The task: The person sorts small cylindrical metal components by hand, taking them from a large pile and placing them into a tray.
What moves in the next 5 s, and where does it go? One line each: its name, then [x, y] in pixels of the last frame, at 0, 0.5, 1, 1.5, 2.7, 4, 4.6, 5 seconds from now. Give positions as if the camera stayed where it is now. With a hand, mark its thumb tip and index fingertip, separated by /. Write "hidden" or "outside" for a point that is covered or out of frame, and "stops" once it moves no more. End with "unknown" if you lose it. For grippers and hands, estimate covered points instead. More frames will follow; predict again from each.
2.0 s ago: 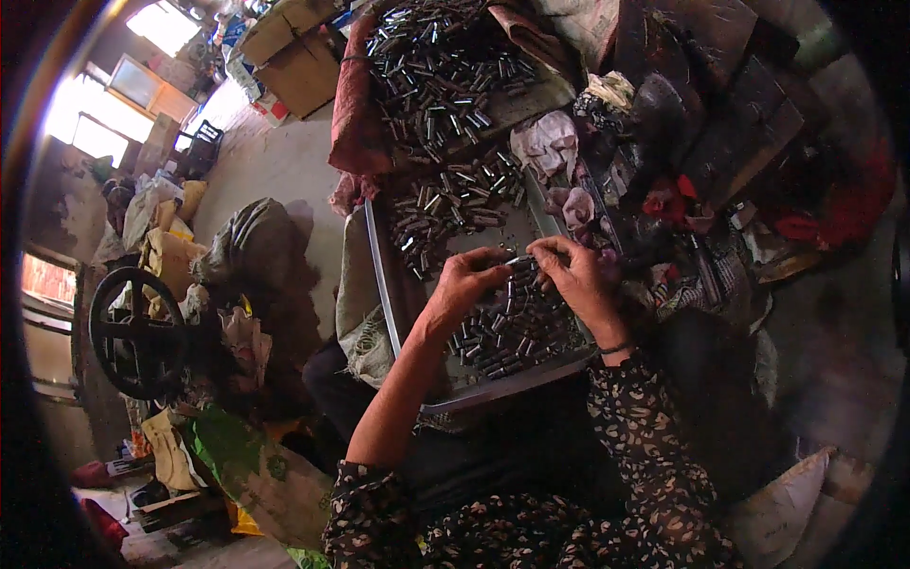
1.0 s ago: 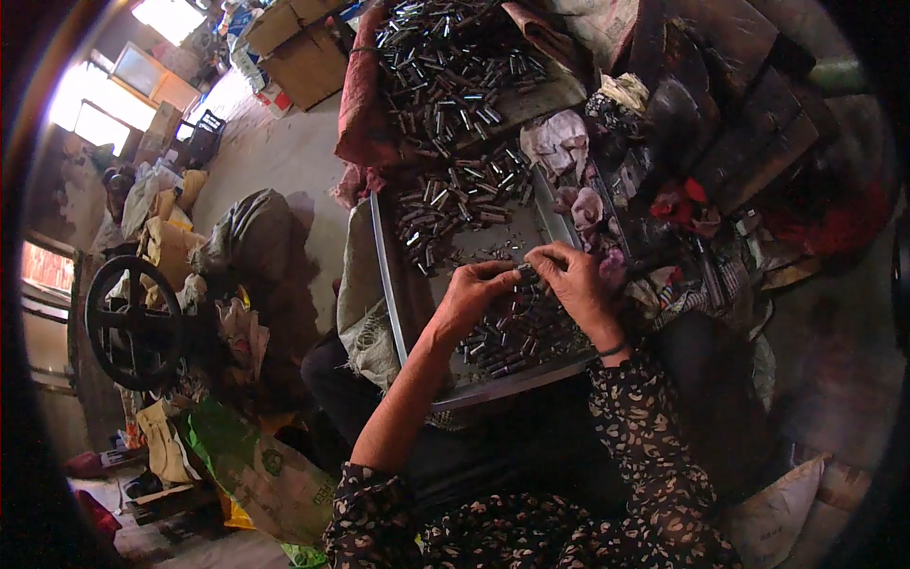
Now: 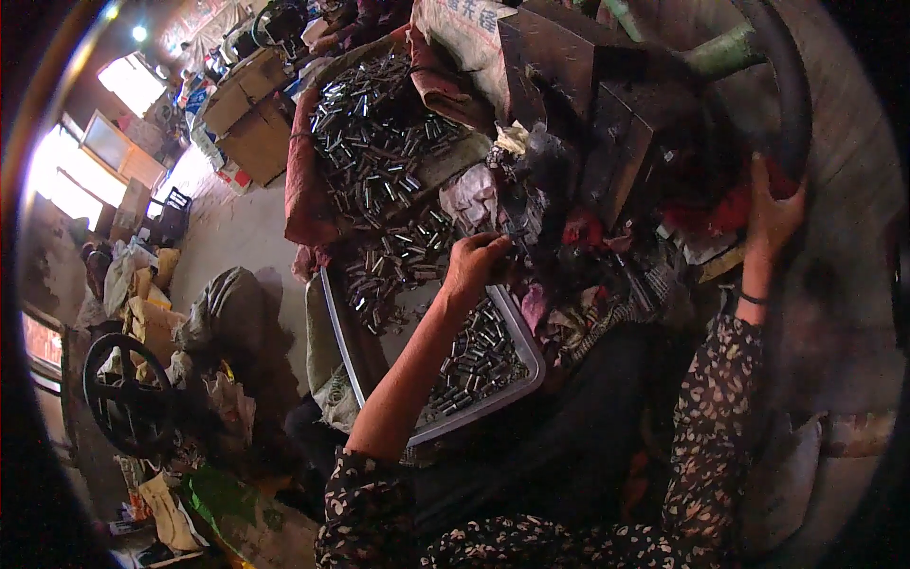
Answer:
large handwheel wrapped with red cloth: [739, 107] [748, 115] [758, 119] [743, 113] [739, 130] stops
handful of small metal cylinders: [500, 253] [508, 236] [516, 236] [522, 228] [410, 321] [438, 315] [440, 324] [434, 315]
left hand: [508, 236]/[512, 246] [509, 222]/[512, 238] [521, 222]/[523, 228] [530, 215]/[528, 223] [407, 315]/[412, 309] [438, 320]/[437, 311] [440, 325]/[439, 320] [436, 317]/[439, 313]
right hand: [763, 149]/[794, 149] [762, 88]/[776, 91] [764, 62]/[783, 69] [767, 141]/[798, 139] [432, 300]/[434, 290] [458, 301]/[455, 298] [452, 299]/[451, 303] [458, 292]/[457, 298]

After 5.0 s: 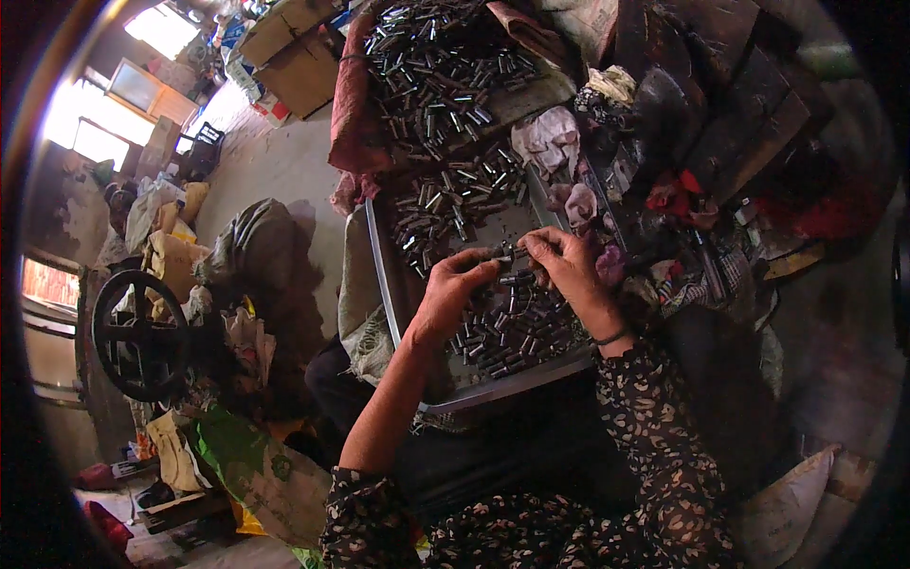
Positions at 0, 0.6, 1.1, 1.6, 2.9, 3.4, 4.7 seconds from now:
large handwheel wrapped with red cloth: [836, 142] [836, 142] [836, 142] [836, 142] [843, 123] [838, 124] [845, 138]
handful of small metal cylinders: [495, 265] [497, 270] [500, 280] [520, 288] [590, 188] [604, 183] hidden
left hand: [498, 267]/[499, 263] [498, 269]/[501, 264] [501, 277]/[506, 278] [524, 287]/[523, 294] [593, 171]/[591, 184] [613, 171]/[607, 176] [509, 253]/[504, 246]
right hand: [526, 241]/[523, 248] [518, 251]/[516, 251] [517, 259]/[511, 263] [558, 276]/[565, 251] unknown

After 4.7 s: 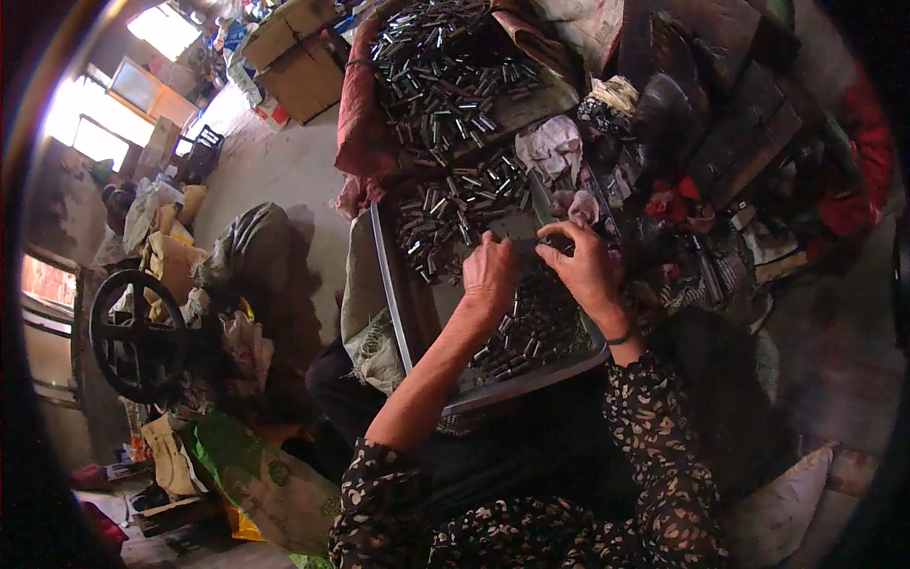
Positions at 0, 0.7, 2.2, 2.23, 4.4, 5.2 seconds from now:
handful of small metal cylinders: hidden hidden hidden hidden [416, 269] [447, 309]
left hand: [509, 259]/[504, 252] [502, 257]/[506, 250] [539, 267]/[537, 263] [542, 266]/[540, 262] [403, 235]/[416, 228] [434, 283]/[450, 281]
right hand: [543, 246]/[546, 229] [542, 250]/[538, 246] [714, 241]/[714, 227] [756, 240]/[757, 225] [497, 248]/[494, 242] [473, 225]/[475, 224]

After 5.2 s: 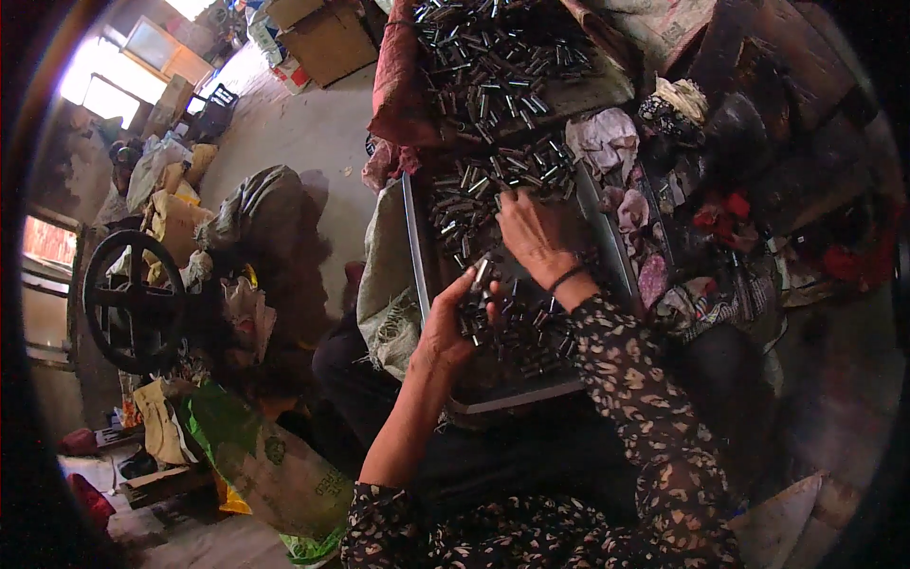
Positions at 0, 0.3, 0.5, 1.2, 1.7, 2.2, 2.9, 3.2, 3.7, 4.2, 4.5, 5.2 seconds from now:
handful of small metal cylinders: [478, 299] [459, 294] [490, 278] [519, 293] [520, 295] [486, 311] [511, 249] [519, 228] [523, 262] [529, 266] stops
shiny metal cylinder: hidden hidden hidden hidden hidden hidden [575, 242] [580, 238] [554, 250] [554, 258] stops
left hand: [466, 269]/[483, 269] [446, 261]/[466, 255] [496, 269]/[501, 262] [529, 300]/[521, 285] [526, 302]/[520, 285] [496, 294]/[502, 289] [518, 219]/[511, 212] [521, 233]/[516, 224] [531, 250]/[532, 245] [532, 258]/[533, 256] [533, 263]/[529, 256] [535, 271]/[533, 264]
right hand: [508, 209]/[510, 209] [527, 231]/[528, 224] [533, 275]/[537, 254] [544, 299]/[542, 285] [543, 301]/[542, 285] [544, 220]/[536, 209] [574, 250]/[573, 229] [581, 244]/[581, 227] [572, 249]/[563, 243] [570, 257]/[564, 246] [569, 257]/[562, 249] [568, 254]/[557, 257]

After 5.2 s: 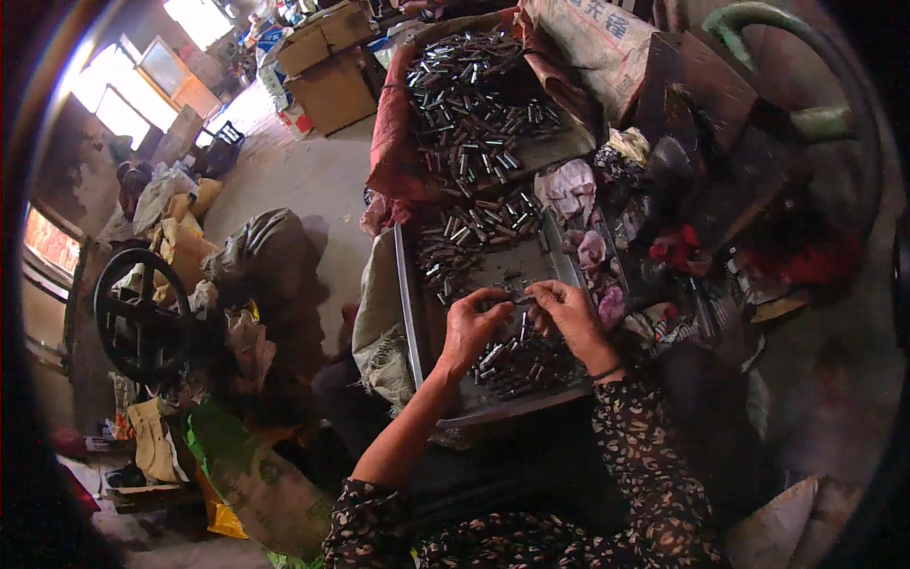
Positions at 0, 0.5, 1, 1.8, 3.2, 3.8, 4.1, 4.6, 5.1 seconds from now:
large handwheel wrapped with red cloth: [803, 149] [803, 149] [803, 149] [803, 149] [812, 148] [811, 189] stops
handful of small metal cylinders: [506, 304] [540, 301] [571, 305] [588, 298] [629, 231] [530, 253] [435, 294] [449, 320] [483, 328]
shiny metal cylinder: [525, 299] [567, 295] [634, 272] hidden hidden hidden hidden hidden hidden
left hand: [507, 305]/[507, 299] [538, 302]/[539, 291] [583, 297]/[586, 293] [598, 297]/[595, 296] [627, 223]/[614, 234] [518, 224]/[533, 225] [420, 261]/[436, 255] [449, 293]/[460, 292] [491, 331]/[488, 324]
right hand: [535, 289]/[527, 292] [588, 280]/[578, 287] [649, 263]/[650, 258] [727, 298]/[742, 278] [848, 177]/[872, 176] [632, 280]/[627, 261] [504, 321]/[493, 313] [502, 348]/[497, 334] [505, 338]/[504, 322]

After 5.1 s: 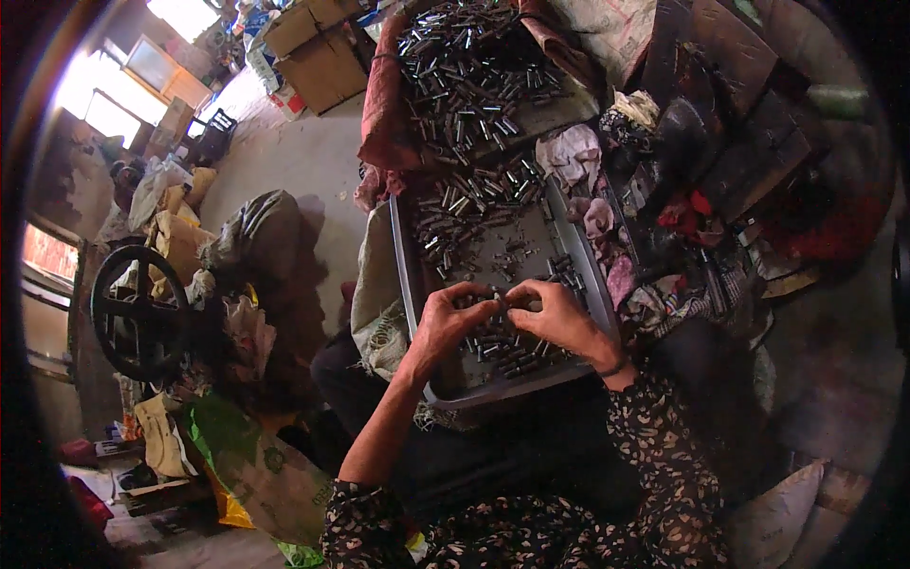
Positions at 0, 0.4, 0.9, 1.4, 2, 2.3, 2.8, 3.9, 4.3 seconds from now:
handful of small metal cylinders: [486, 302] [493, 307] [455, 332] [476, 262] [518, 255] [507, 265] [503, 264] stops
shiny metal cylinder: hidden hidden hidden hidden [546, 244] [534, 248] [537, 250] [535, 253] [529, 258]
left hand: [494, 305]/[491, 297] [502, 309]/[495, 300] [467, 317]/[473, 309] [483, 259]/[485, 247] [522, 255]/[518, 252] [513, 263]/[515, 256] [508, 259]/[510, 254] [503, 263]/[506, 259] [507, 268]/[508, 265]
right hand: [509, 313]/[508, 296] [515, 312]/[517, 295] [518, 245]/[518, 238] [521, 222]/[522, 214] [548, 245]/[550, 235] [539, 251]/[537, 244] [540, 253]/[541, 238] [543, 246]/[543, 244] [541, 245]/[542, 255]

